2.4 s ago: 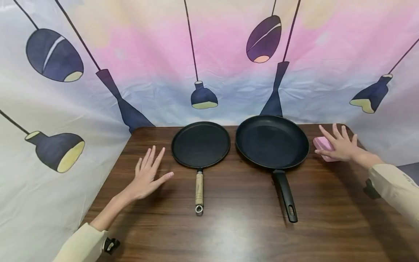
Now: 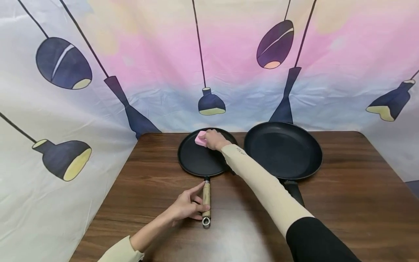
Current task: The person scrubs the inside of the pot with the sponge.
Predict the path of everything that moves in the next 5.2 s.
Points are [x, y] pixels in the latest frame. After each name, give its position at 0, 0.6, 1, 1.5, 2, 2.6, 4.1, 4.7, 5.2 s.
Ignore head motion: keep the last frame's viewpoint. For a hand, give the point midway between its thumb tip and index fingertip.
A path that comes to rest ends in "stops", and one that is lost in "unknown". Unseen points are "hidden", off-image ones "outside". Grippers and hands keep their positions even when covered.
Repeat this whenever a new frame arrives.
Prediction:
pink sponge: [205, 140] [218, 140] [222, 148] [216, 157] [204, 164] [190, 151] [221, 153] [198, 163] [194, 141]
right hand: [197, 140] [210, 142] [214, 151] [209, 160] [198, 167] [184, 154] [215, 157] [192, 167] [187, 144]

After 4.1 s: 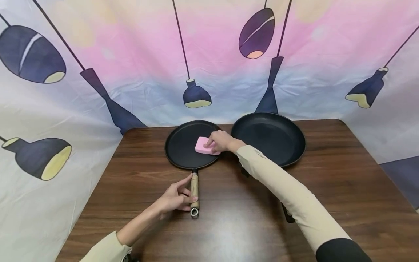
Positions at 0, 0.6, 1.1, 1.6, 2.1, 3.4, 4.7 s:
pink sponge: [208, 146] [184, 156] [181, 135] [186, 153] [185, 151] [193, 144] [203, 139]
right hand: [202, 150] [179, 161] [173, 139] [181, 157] [182, 154] [189, 148] [200, 141]

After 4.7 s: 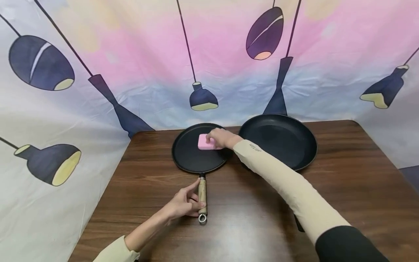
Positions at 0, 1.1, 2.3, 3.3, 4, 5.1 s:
pink sponge: [209, 142] [214, 143] [184, 155] [214, 145] [188, 159] [260, 142]
left hand: [198, 192] [198, 192] [197, 192] [196, 191] [197, 192] [280, 197]
right hand: [207, 144] [211, 146] [179, 159] [209, 150] [184, 165] [254, 144]

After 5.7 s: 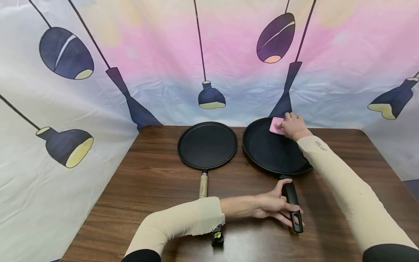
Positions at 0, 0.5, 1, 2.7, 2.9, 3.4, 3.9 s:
pink sponge: [280, 127] [311, 140] hidden [319, 159] [305, 166] [260, 148] [267, 137]
right hand: [277, 129] [308, 140] unknown

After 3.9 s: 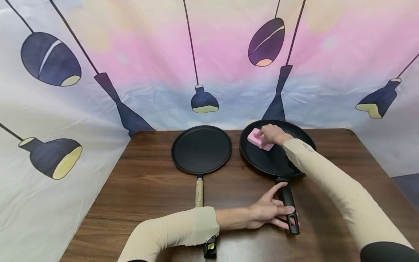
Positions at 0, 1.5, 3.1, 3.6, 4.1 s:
pink sponge: [261, 139] [271, 159] [270, 134] [281, 160] hidden
right hand: [253, 142] [264, 157] [266, 137] [278, 160] unknown

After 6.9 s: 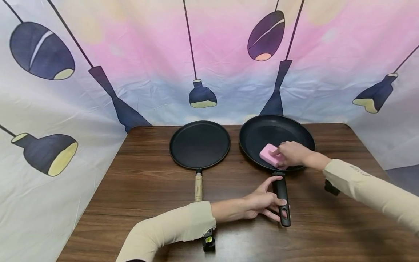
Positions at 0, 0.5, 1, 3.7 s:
pink sponge: [274, 156] [264, 130] [295, 149] [308, 159]
right hand: [269, 159] [259, 133] [287, 151] [299, 161]

